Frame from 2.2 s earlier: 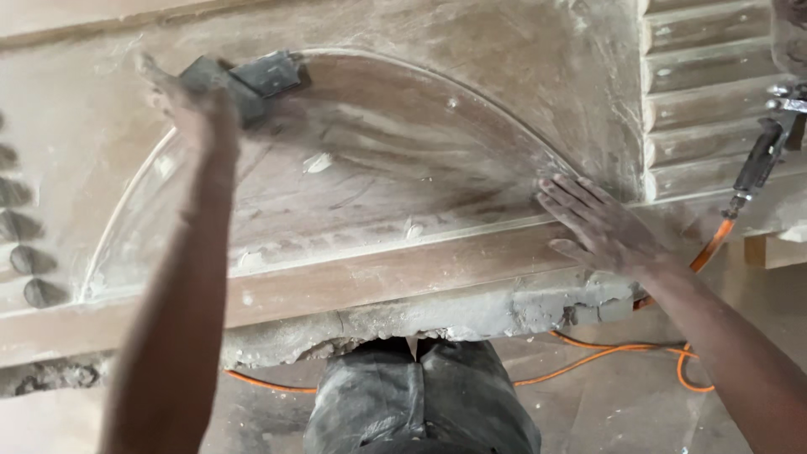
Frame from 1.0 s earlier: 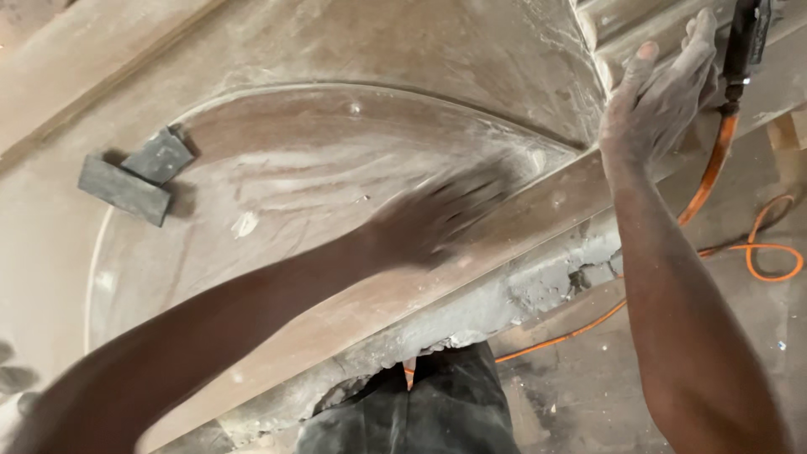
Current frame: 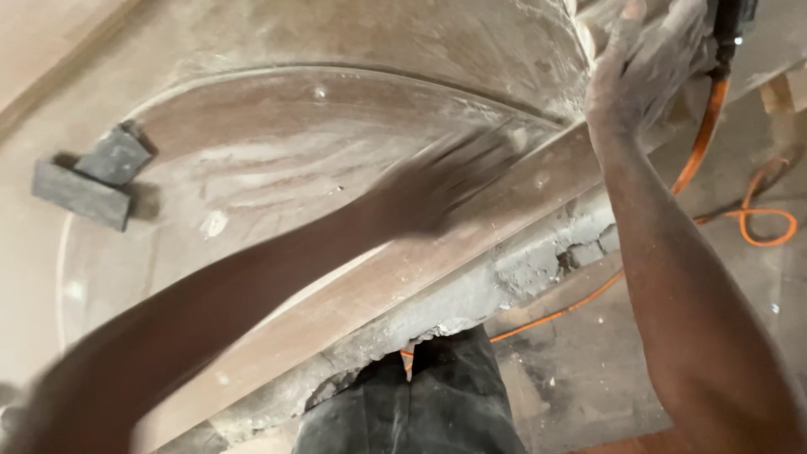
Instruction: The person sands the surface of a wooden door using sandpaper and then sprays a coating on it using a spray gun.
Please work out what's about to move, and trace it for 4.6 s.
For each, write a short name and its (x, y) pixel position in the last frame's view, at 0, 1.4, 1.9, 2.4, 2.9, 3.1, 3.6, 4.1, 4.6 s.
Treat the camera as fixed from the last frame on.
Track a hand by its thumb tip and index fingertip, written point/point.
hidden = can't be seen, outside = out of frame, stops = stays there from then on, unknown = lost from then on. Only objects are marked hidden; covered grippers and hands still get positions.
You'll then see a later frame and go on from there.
small worn sandpaper piece: (507, 139) (413, 185) (474, 155) (462, 166) (452, 176) (448, 179) (451, 173) (373, 223) (333, 246)
left hand: (487, 210)/(526, 159) (410, 257)/(434, 183) (455, 219)/(485, 164) (475, 173)/(520, 142) (517, 147)/(555, 115) (423, 217)/(459, 187) (433, 201)/(472, 178) (358, 242)/(399, 231) (347, 255)/(381, 236)
right hand: (650, 9)/outside (647, 79)/(688, 65) (647, 90)/(695, 74) (641, 95)/(691, 88) (622, 90)/(658, 68) (619, 96)/(661, 72) (619, 100)/(662, 73) (599, 104)/(651, 77) (616, 91)/(661, 63)

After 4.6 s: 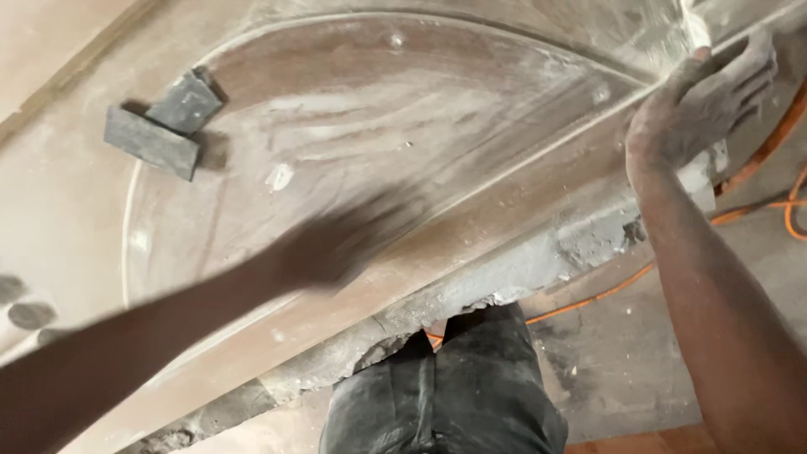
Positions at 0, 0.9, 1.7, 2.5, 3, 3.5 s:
small worn sandpaper piece: (374, 218) (303, 254) hidden (412, 224) hidden hidden
left hand: (390, 228)/(434, 208) (295, 304)/(303, 264) (150, 372)/(129, 377) (198, 381)/(164, 386) (196, 374)/(172, 372) (195, 374)/(170, 374)
right hand: (706, 60)/(761, 31) (364, 287)/(325, 254) (317, 322)/(272, 297) (453, 247)/(411, 238) (270, 324)/(235, 311) (237, 338)/(201, 331)

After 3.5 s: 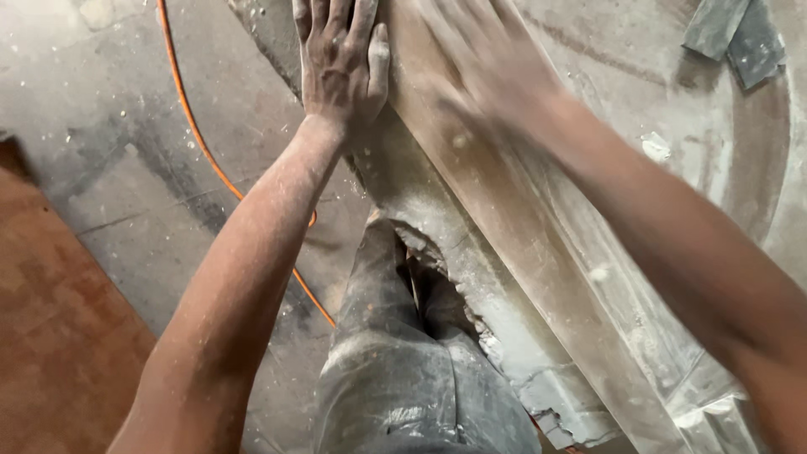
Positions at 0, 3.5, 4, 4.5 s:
left hand: (378, 32)/outside (378, 31)/(372, 0) unknown

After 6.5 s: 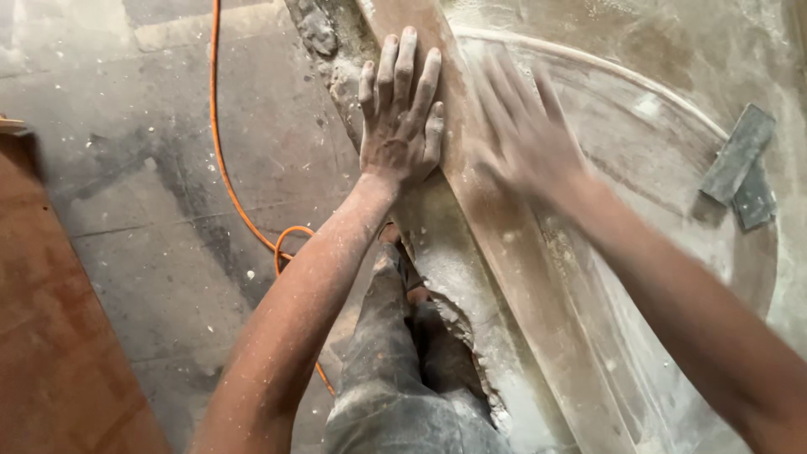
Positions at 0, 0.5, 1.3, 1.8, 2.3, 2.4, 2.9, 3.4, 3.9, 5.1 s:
left hand: (434, 109)/(430, 50) (433, 111)/(426, 53) (434, 106)/(428, 48) (428, 103)/(422, 42) (429, 104)/(425, 41) (432, 105)/(429, 43) (436, 108)/(434, 44) (434, 104)/(437, 40) (432, 100)/(440, 37) (487, 100)/(508, 54)
right hand: (466, 157)/(482, 82) (459, 137)/(475, 71) (478, 218)/(504, 151) (482, 202)/(497, 140) (478, 173)/(495, 111) (458, 114)/(475, 49) (447, 94)/(470, 31) (506, 242)/(532, 185) (549, 296)/(595, 250) (503, 183)/(565, 143)

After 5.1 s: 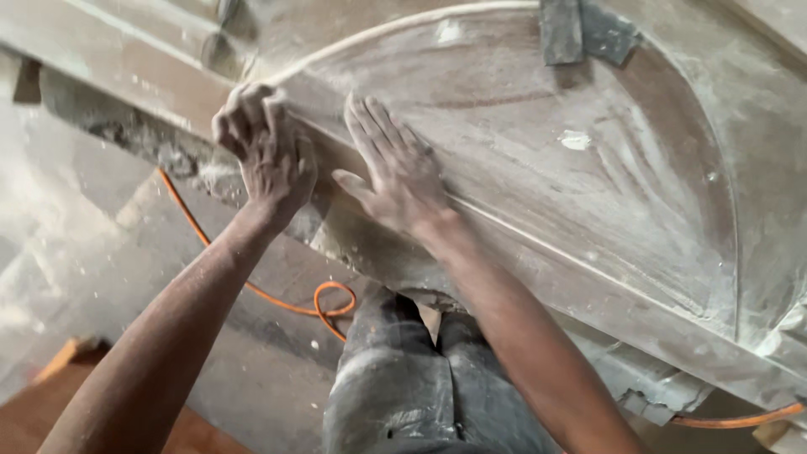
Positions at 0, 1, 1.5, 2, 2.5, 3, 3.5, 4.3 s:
small worn sandpaper piece: hidden hidden (673, 183) hidden hidden hidden hidden (703, 155)
long dark gray sandpaper strip: (561, 28) (561, 28) outside outside stops
speckled dark gray sandpaper piece: (608, 35) (608, 35) outside outside stops
left hand: (297, 138)/(278, 97) (431, 126)/(450, 89) (473, 30)/outside (364, 44)/outside (350, 44)/(369, 8) (342, 39)/outside (342, 46)/outside (335, 31)/outside
right hand: (362, 185)/(381, 118) (638, 201)/(686, 185) (604, 183)/(635, 160) (588, 196)/(620, 173) (535, 160)/(567, 130) (490, 143)/(520, 108) (394, 141)/(419, 93) (590, 160)/(640, 134)

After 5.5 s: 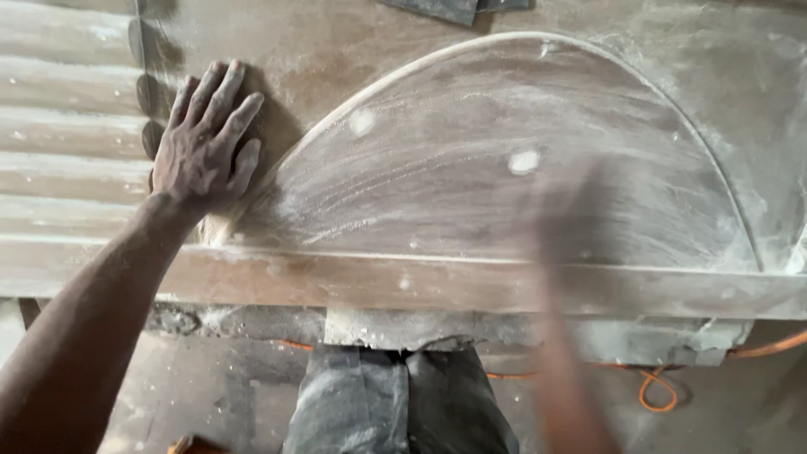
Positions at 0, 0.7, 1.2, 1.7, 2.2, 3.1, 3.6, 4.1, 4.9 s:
small worn sandpaper piece: hidden hidden hidden (583, 157) (495, 160) (392, 208) (323, 237) (308, 227) hidden
left hand: (252, 141)/(255, 92) (252, 142)/(261, 100) (246, 142)/(258, 101) (242, 143)/(256, 103) (244, 138)/(254, 98) (245, 141)/(259, 103) (245, 146)/(258, 107) (245, 145)/(249, 107) (221, 133)/(228, 104)
right hand: (467, 206)/(509, 152) (402, 239)/(425, 175) (454, 225)/(475, 169) (493, 206)/(519, 159) (476, 215)/(494, 164) (406, 248)/(412, 205) (357, 246)/(375, 184) (303, 269)/(321, 189) (332, 209)/(354, 153)

